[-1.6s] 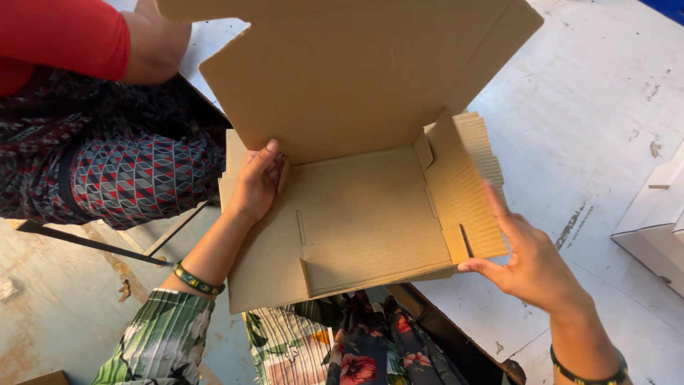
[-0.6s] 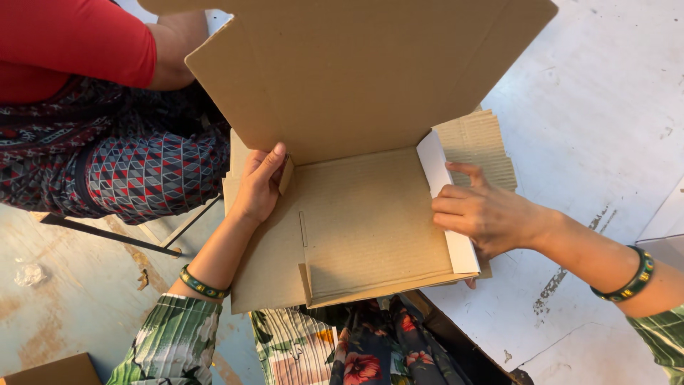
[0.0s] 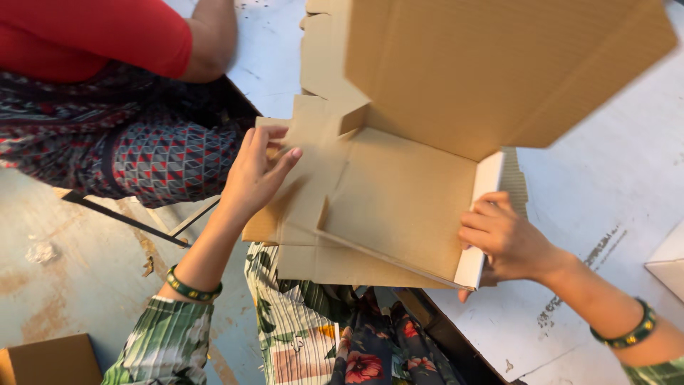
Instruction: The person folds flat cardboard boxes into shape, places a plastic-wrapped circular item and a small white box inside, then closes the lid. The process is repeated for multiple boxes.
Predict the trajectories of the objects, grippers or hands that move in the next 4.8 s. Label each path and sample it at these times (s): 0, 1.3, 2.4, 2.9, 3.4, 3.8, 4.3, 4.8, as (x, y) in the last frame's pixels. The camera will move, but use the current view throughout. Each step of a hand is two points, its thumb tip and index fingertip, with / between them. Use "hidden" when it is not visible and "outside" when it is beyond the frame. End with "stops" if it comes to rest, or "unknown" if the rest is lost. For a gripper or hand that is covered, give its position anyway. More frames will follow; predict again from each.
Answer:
brown cardboard box with white sides: (415, 171) (422, 164) (420, 160) (420, 166) (404, 186) (408, 191) (404, 199) (398, 192)
left hand: (299, 152)/(283, 130) (367, 165)/(371, 130) (342, 162)/(341, 128) (340, 158)/(343, 129) (363, 157)/(350, 134) (349, 177)/(337, 144) (339, 175)/(341, 169) (338, 163)/(337, 149)
right hand: (455, 301)/(472, 247) (433, 288)/(459, 239) (430, 289)/(458, 243) (430, 291)/(458, 245) (468, 271)/(492, 261) (494, 349)/(500, 269) (476, 331)/(499, 286) (488, 204)/(498, 166)

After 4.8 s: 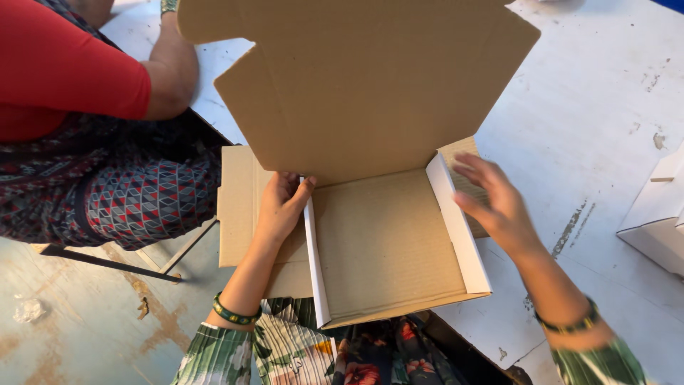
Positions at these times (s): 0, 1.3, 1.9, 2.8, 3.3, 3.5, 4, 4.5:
brown cardboard box with white sides: (374, 198) (312, 171) (317, 179) (313, 183) (317, 171) (321, 171) (331, 165) (321, 118)
plastic-wrapped round white light: hidden (430, 7) (430, 7) (457, 47) (507, 120) (516, 136) (535, 76) (365, 168)
left hand: (311, 178)/(308, 164) (245, 170)/(237, 161) (258, 203)/(242, 185) (256, 207)/(245, 189) (262, 179)/(247, 165) (264, 177)/(251, 161) (272, 160)/(264, 153) (266, 150)/(267, 145)
right hand: (458, 198)/(463, 159) (420, 164)/(420, 156) (469, 34)/(476, 50) (479, 42)/(484, 61) (528, 131)/(524, 140) (554, 152)/(548, 151) (570, 127)/(552, 100) (438, 139)/(412, 121)

